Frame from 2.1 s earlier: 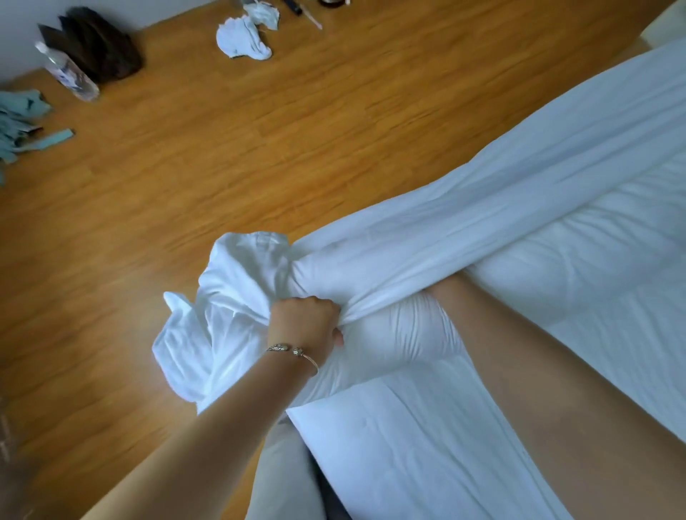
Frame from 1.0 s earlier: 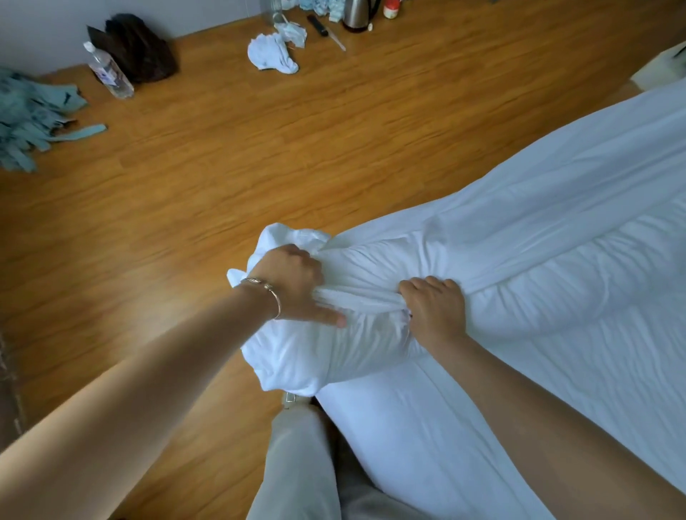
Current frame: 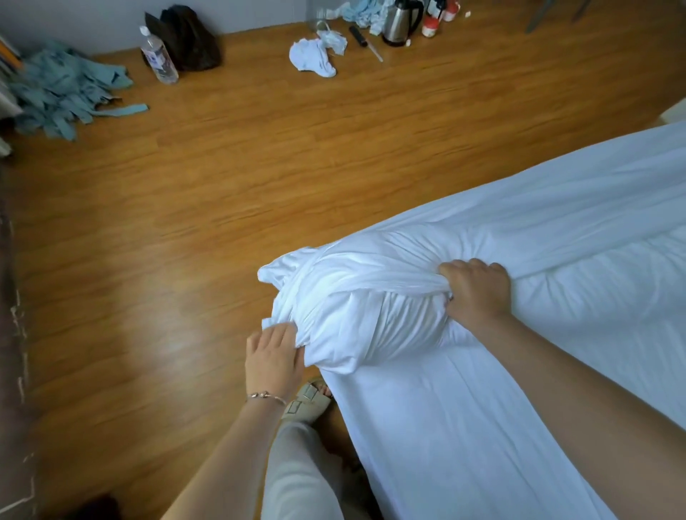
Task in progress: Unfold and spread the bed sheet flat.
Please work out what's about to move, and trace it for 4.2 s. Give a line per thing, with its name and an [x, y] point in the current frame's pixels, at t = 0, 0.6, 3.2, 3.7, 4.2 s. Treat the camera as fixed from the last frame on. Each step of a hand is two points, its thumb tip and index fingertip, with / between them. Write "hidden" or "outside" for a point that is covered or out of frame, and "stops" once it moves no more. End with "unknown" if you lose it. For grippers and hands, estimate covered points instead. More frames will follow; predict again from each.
white bed sheet: [482, 241] [496, 262] [484, 249] [451, 250] [482, 260]
left hand: [298, 354]/[297, 350] [376, 329]/[339, 318] unknown
right hand: [447, 291]/[444, 275] [460, 294]/[454, 288] [463, 312]/[454, 299] [459, 302]/[456, 304] [463, 320]/[458, 307]

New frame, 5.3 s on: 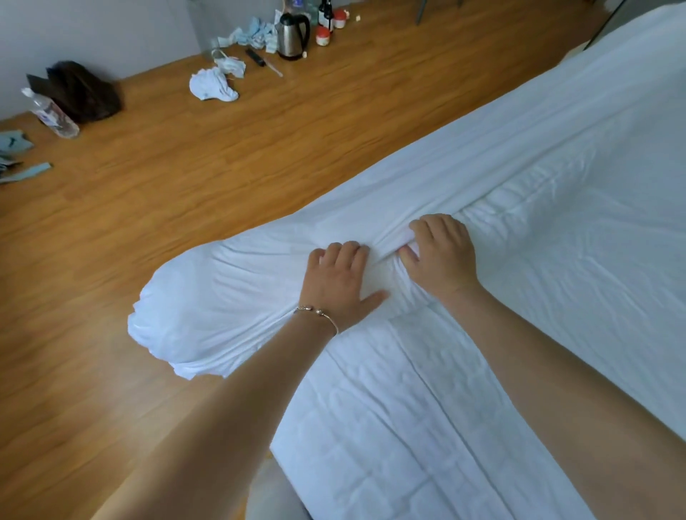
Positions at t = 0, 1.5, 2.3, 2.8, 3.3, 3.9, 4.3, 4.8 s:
white bed sheet: [418, 198] [441, 194] [467, 211] [465, 209] [469, 212] [472, 216] [458, 221] [467, 210]
left hand: [380, 289]/[358, 257] [459, 257]/[436, 239] [460, 271]/[477, 239] [448, 251]/[459, 223] [458, 263]/[463, 223] [465, 269]/[473, 230] [461, 261]/[466, 223] [448, 288]/[445, 203]
right hand: [413, 241]/[421, 233] [459, 197]/[445, 201] [496, 262]/[495, 279] [469, 274]/[471, 274] [478, 286]/[468, 287] [470, 298]/[465, 301] [470, 321]/[464, 332] [484, 274]/[448, 261]

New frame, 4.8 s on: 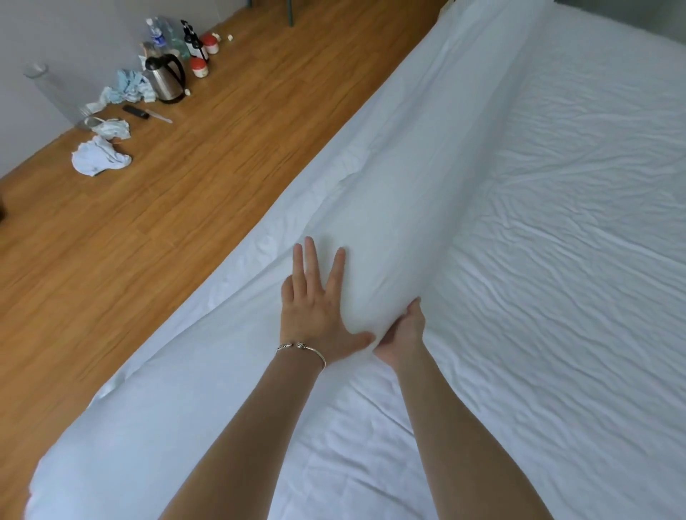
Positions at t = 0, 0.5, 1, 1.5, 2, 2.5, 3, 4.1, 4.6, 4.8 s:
white bed sheet: [370, 236] [359, 240] [333, 243] [265, 298] [295, 362] [302, 380] [292, 397] [442, 500] [441, 510] [442, 477]
left hand: [375, 331]/[337, 246] [316, 349]/[283, 272] [187, 436]/[182, 356] [147, 505]/[133, 398] outside outside/[201, 463] outside outside outside outside
right hand: [413, 291]/[376, 288] [393, 291]/[407, 261] [233, 415]/[208, 319] [176, 458]/[186, 392] outside/[281, 478] outside/[286, 492] outside/[281, 442] outside outside outside

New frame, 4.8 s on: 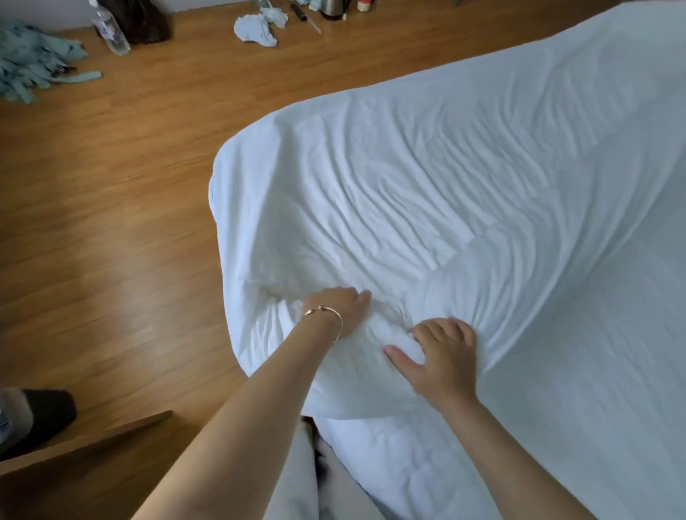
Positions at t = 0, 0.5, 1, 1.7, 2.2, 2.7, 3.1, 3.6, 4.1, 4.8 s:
white bed sheet: [429, 204] [424, 224] [470, 275] [489, 295] [511, 310] [447, 290] [428, 317] [442, 319] [453, 377] [479, 415]
left hand: [362, 291]/[353, 304] [362, 342]/[351, 358] [428, 432]/[408, 432] [447, 480]/[410, 458] outside/[421, 480] [391, 383]/[395, 348] [375, 397]/[374, 358] [397, 406]/[406, 377] [390, 419]/[388, 377] [435, 504]/[440, 474]
right hand: [388, 345]/[415, 348] [367, 325]/[389, 301] [439, 429]/[478, 445] [443, 492]/[461, 424] [463, 519]/[445, 409] [404, 483]/[425, 426] outside [398, 502]/[397, 433] outside outside

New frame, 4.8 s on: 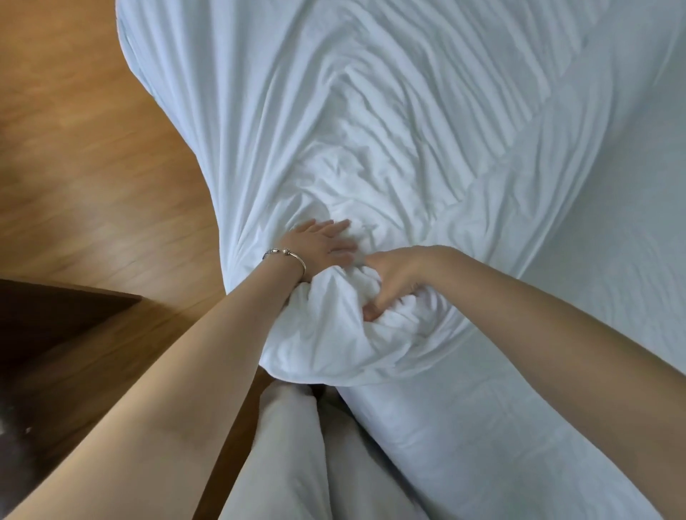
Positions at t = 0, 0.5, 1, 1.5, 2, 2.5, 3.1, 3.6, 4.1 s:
white bed sheet: [375, 155] [380, 162] [407, 209] [425, 245] [438, 269] [447, 289] [507, 363] [512, 368] [519, 414]
left hand: [348, 256]/[357, 243] [348, 255]/[355, 240] [403, 297]/[402, 295] [393, 345]/[393, 327] [381, 360]/[373, 317] [446, 408]/[435, 364] [427, 409]/[419, 372] outside/[495, 471] outside/[511, 476]
right hand: [354, 322]/[358, 283] [373, 351]/[403, 317] [428, 457]/[449, 405] [405, 427]/[413, 378] outside/[514, 513] outside/[466, 436] outside outside outside

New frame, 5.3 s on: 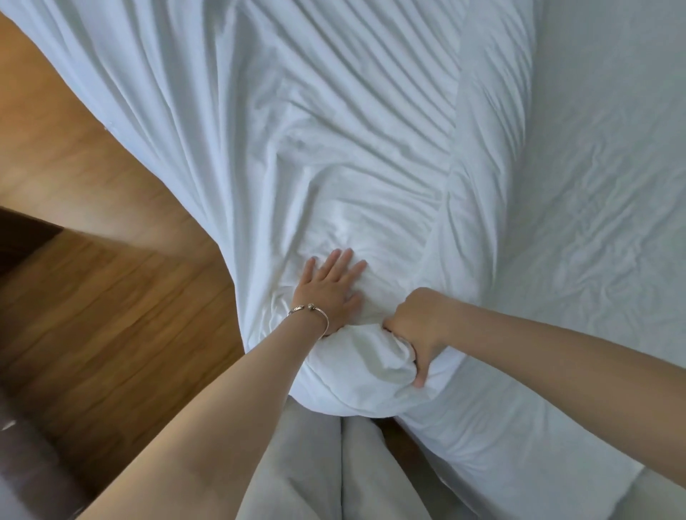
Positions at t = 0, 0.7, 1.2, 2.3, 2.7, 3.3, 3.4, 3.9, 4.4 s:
white bed sheet: [316, 161] [363, 215] [362, 238] [397, 270] [408, 287] [413, 261] [406, 254] [376, 200] [262, 58]
left hand: [358, 289]/[362, 256] [422, 360]/[420, 314] [410, 342]/[416, 318] [432, 411]/[430, 367] [501, 422]/[504, 389] [479, 426]/[492, 357] [444, 450]/[472, 368] [390, 306]/[389, 253] [216, 148]/[216, 109]
right hand: [414, 388]/[394, 335] [471, 448]/[454, 383] [490, 449]/[486, 443] [601, 503]/[569, 493] [543, 483]/[540, 464] [486, 463]/[495, 392] [498, 501]/[508, 412] [398, 309]/[403, 264] [312, 166]/[334, 155]

